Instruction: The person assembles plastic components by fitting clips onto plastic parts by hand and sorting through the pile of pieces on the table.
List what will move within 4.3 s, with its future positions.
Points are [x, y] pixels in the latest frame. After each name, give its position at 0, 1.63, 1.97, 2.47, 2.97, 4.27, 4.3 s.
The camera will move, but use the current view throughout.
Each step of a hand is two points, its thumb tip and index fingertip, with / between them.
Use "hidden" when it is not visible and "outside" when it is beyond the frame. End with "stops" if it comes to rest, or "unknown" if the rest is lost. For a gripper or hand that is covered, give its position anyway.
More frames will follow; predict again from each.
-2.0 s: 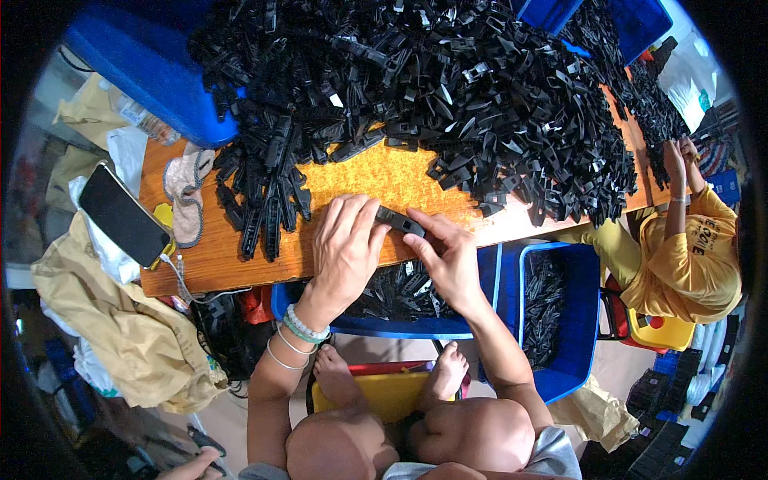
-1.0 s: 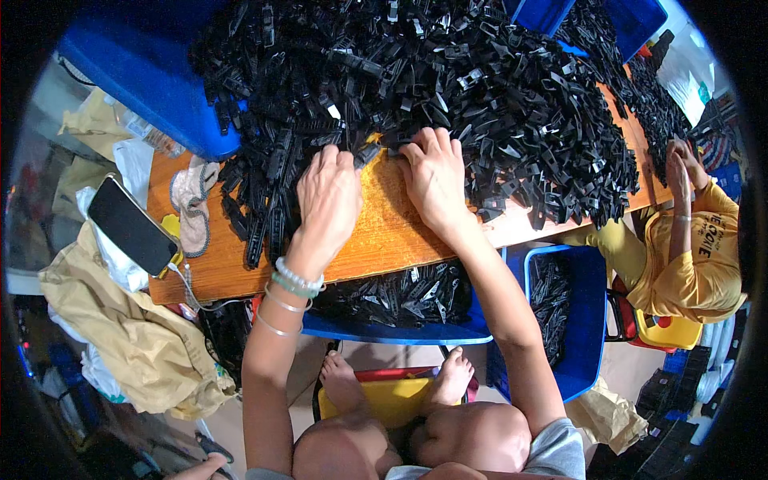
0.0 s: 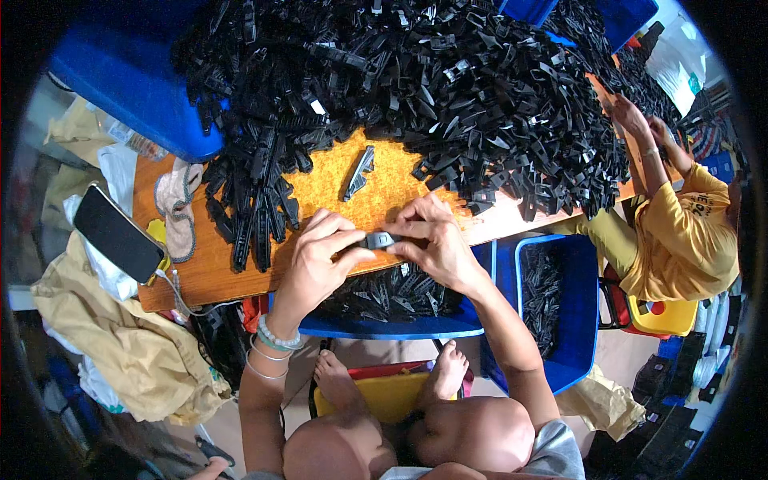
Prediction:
long black plastic buckle base: [358, 173] [410, 286] hidden hidden hidden hidden hidden
long black plastic buckle base: hidden hidden [301, 199] [367, 236] [367, 236] hidden hidden
small black plastic clip: hidden [426, 167] [420, 167] [426, 183] [426, 197] hidden hidden
long black plastic buckle base: hidden hidden hidden hidden hidden [328, 250] [343, 258]
small black plastic clip: hidden hidden hidden [401, 201] [401, 201] [385, 214] [387, 217]
small black plastic clip: hidden [402, 161] [398, 159] [404, 181] [387, 177] stops
left hand: [371, 261]/[362, 235] [312, 245]/[312, 232] [315, 235]/[321, 211] [340, 243]/[340, 233] [341, 242]/[343, 229] [294, 247]/[292, 241] [312, 251]/[311, 245]
right hand: [393, 256]/[388, 230] [421, 277]/[417, 259] [438, 172]/[418, 151] [426, 191]/[432, 170] [425, 204]/[423, 187] [381, 225]/[384, 202] [380, 229]/[384, 205]

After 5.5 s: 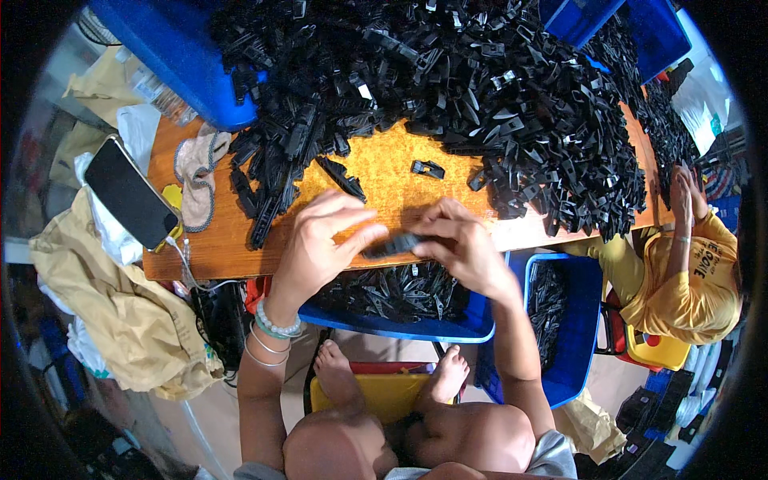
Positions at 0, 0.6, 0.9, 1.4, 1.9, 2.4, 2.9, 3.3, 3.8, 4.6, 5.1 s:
long black plastic buckle base: [341, 178] [375, 231] [386, 232] [375, 244] hidden hidden hidden hidden hidden hidden hidden
small black plastic clip: [428, 169] [420, 198] [413, 233] [396, 243] hidden hidden hidden hidden hidden hidden hidden
long black plastic buckle base: hidden hidden hidden hidden [314, 216] [322, 220] [395, 228] [399, 228] [396, 235] hidden hidden
small black plastic clip: [479, 180] [479, 180] [479, 180] [479, 180] [485, 205] [485, 199] [423, 224] [424, 230] [413, 233] hidden hidden
long black plastic buckle base: hidden hidden hidden hidden [320, 180] [320, 180] [320, 180] [320, 180] [320, 180] [394, 235] [402, 236]
small black plastic clip: hidden hidden hidden hidden hidden [474, 196] [474, 196] [474, 196] [474, 196] [455, 215] [425, 236]
left hand: [369, 228]/[368, 210] [379, 246]/[378, 232] [366, 238]/[364, 222] [375, 252]/[365, 222] [320, 237]/[312, 224] [315, 234]/[315, 216] [389, 236]/[385, 218] [385, 236]/[385, 217] [370, 237]/[376, 216] [379, 241]/[376, 224] [388, 242]/[389, 224]
right hand: [415, 254]/[411, 230] [427, 199]/[421, 183] [406, 246]/[408, 221] [409, 260]/[407, 233] [475, 217]/[480, 194] [481, 204]/[477, 189] [423, 237]/[420, 221] [422, 246]/[423, 224] [414, 256]/[416, 236] [447, 227]/[452, 201] [432, 251]/[431, 226]

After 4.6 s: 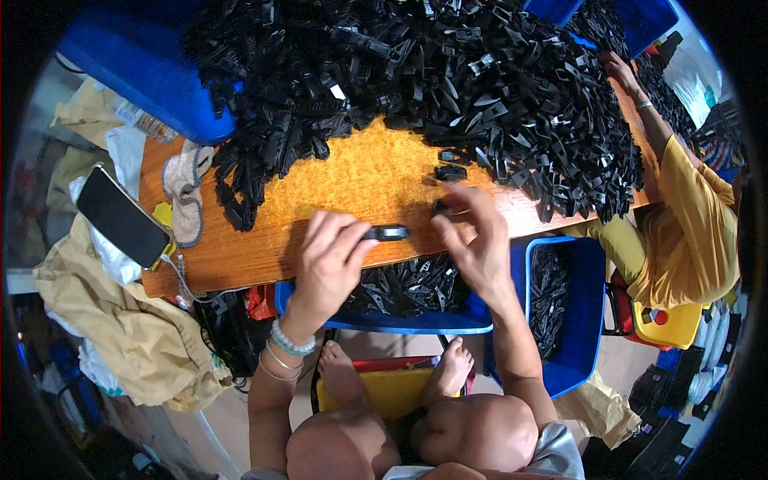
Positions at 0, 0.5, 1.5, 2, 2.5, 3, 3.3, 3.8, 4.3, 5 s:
small black plastic clip: [443, 208] [414, 232] hidden hidden hidden hidden hidden hidden hidden hidden
small black plastic clip: [454, 156] [454, 156] [454, 156] [446, 183] [415, 231] hidden hidden hidden hidden hidden
long black plastic buckle base: hidden hidden [291, 173] [291, 173] [291, 173] [294, 175] [292, 176] [384, 228] [380, 230] hidden
small black plastic clip: [450, 173] [450, 173] [438, 185] [423, 176] [423, 176] [423, 176] [420, 178] [415, 223] [396, 229] hidden
left hand: [368, 240]/[363, 224] [377, 240]/[376, 222] [358, 242]/[363, 225] [366, 243]/[368, 226] [368, 246]/[374, 229] [313, 199]/[300, 180] [306, 189]/[291, 180] [369, 237]/[366, 223] [378, 238]/[374, 222] [360, 184]/[362, 164]
right hand: [437, 220]/[440, 193] [424, 245]/[420, 220] [453, 190]/[449, 165] [449, 199]/[455, 178] [424, 246]/[416, 223] [427, 222]/[435, 191] [416, 188]/[421, 162] [419, 233]/[418, 210] [404, 243]/[399, 218] [428, 178]/[425, 138]

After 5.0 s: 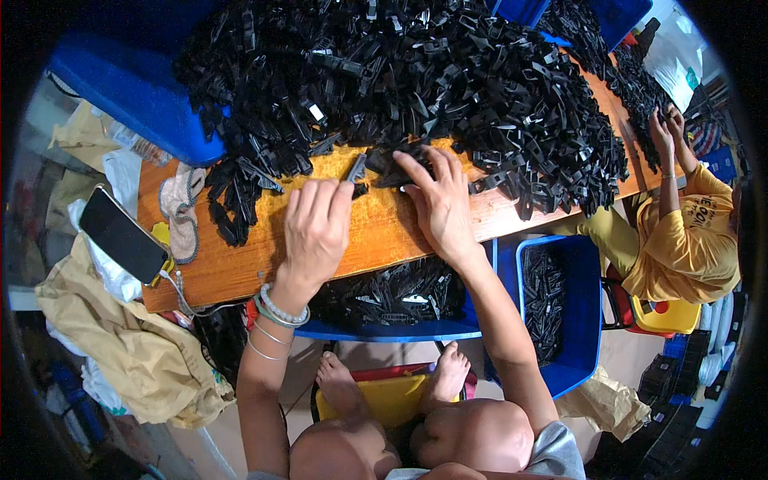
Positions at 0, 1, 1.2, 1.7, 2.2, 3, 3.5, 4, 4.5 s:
long black plastic buckle base: [356, 190] [356, 231] [364, 236] [367, 241] [369, 238] [371, 239] [371, 237] [363, 243] hidden
small black plastic clip: hidden [396, 212] [403, 219] [384, 241] [394, 233] [395, 234] [396, 234] [379, 243] hidden
long black plastic buckle base: [394, 179] [392, 193] [392, 193] [392, 193] [392, 193] [392, 193] [392, 193] [392, 193] [395, 212]
left hand: [344, 197]/[345, 178] [372, 257]/[372, 236] [357, 254]/[354, 235] [349, 248]/[347, 233] [347, 248]/[345, 235] [355, 247]/[352, 235] [353, 247]/[350, 232] [362, 251]/[353, 230] [376, 223]/[378, 212]
right hand: [409, 188]/[403, 149] [398, 226]/[400, 202] [413, 229]/[416, 208] [398, 254]/[395, 231] [401, 242]/[401, 226] [400, 241]/[401, 227] [404, 244]/[407, 224] [388, 260]/[384, 237] [463, 216]/[472, 200]

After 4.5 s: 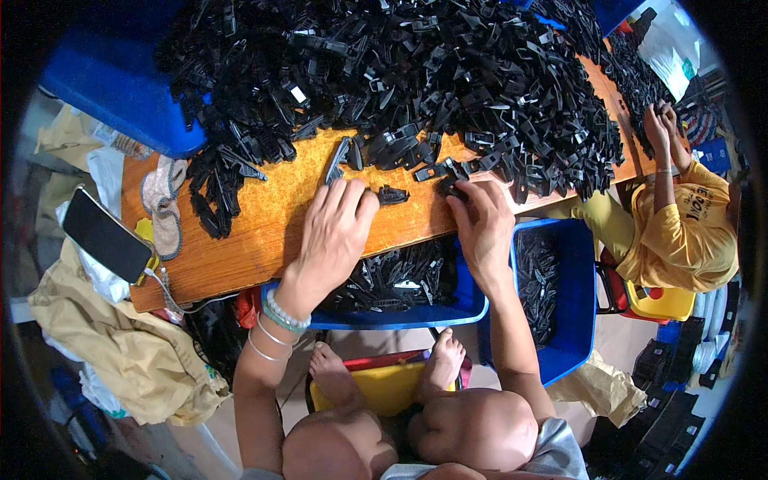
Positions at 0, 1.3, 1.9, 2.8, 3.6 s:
long black plastic buckle base: [337, 161] [334, 161] [366, 217] hidden hidden
small black plastic clip: [428, 173] [361, 184] [392, 208] hidden hidden
small black plastic clip: hidden hidden [389, 169] [388, 173] [391, 192]
left hand: [363, 208]/[365, 196] [341, 181]/[335, 159] [340, 225]/[342, 210] [271, 159]/[275, 137] [299, 202]/[295, 182]
right hand: [454, 199]/[462, 182] [372, 203]/[377, 179] [397, 210]/[393, 193] [401, 186]/[409, 172] [381, 205]/[383, 184]

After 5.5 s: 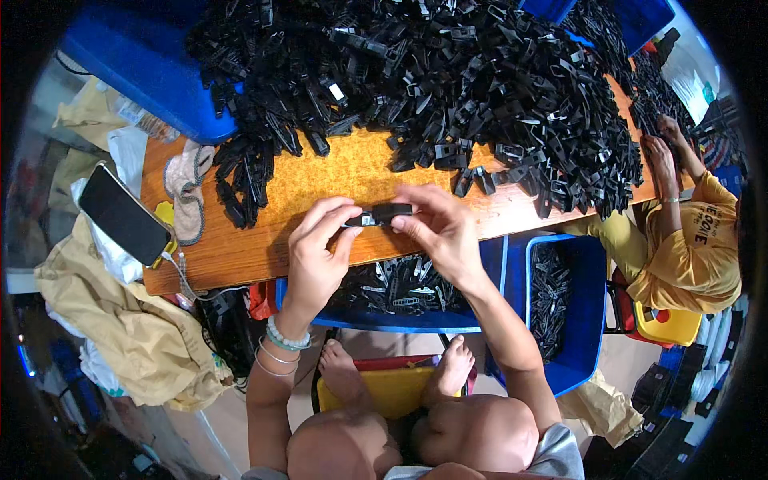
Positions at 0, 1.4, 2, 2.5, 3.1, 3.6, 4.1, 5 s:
small black plastic clip: hidden hidden [407, 180] [420, 189] [396, 204] hidden hidden hidden
small black plastic clip: hidden hidden hidden hidden hidden [472, 174] [474, 175] [389, 209]
left hand: [357, 225]/[357, 208] [312, 158]/[315, 135] [379, 206]/[379, 182] [357, 204]/[359, 191] [363, 210]/[366, 196] [317, 153]/[326, 134] [380, 213]/[379, 186] [370, 217]/[370, 200]
right hand: [395, 219]/[395, 194] [418, 206]/[408, 186] [409, 182]/[412, 173] [423, 193]/[419, 173] [406, 218]/[403, 193] [431, 220]/[438, 212] [477, 182]/[474, 169] [394, 222]/[397, 202]

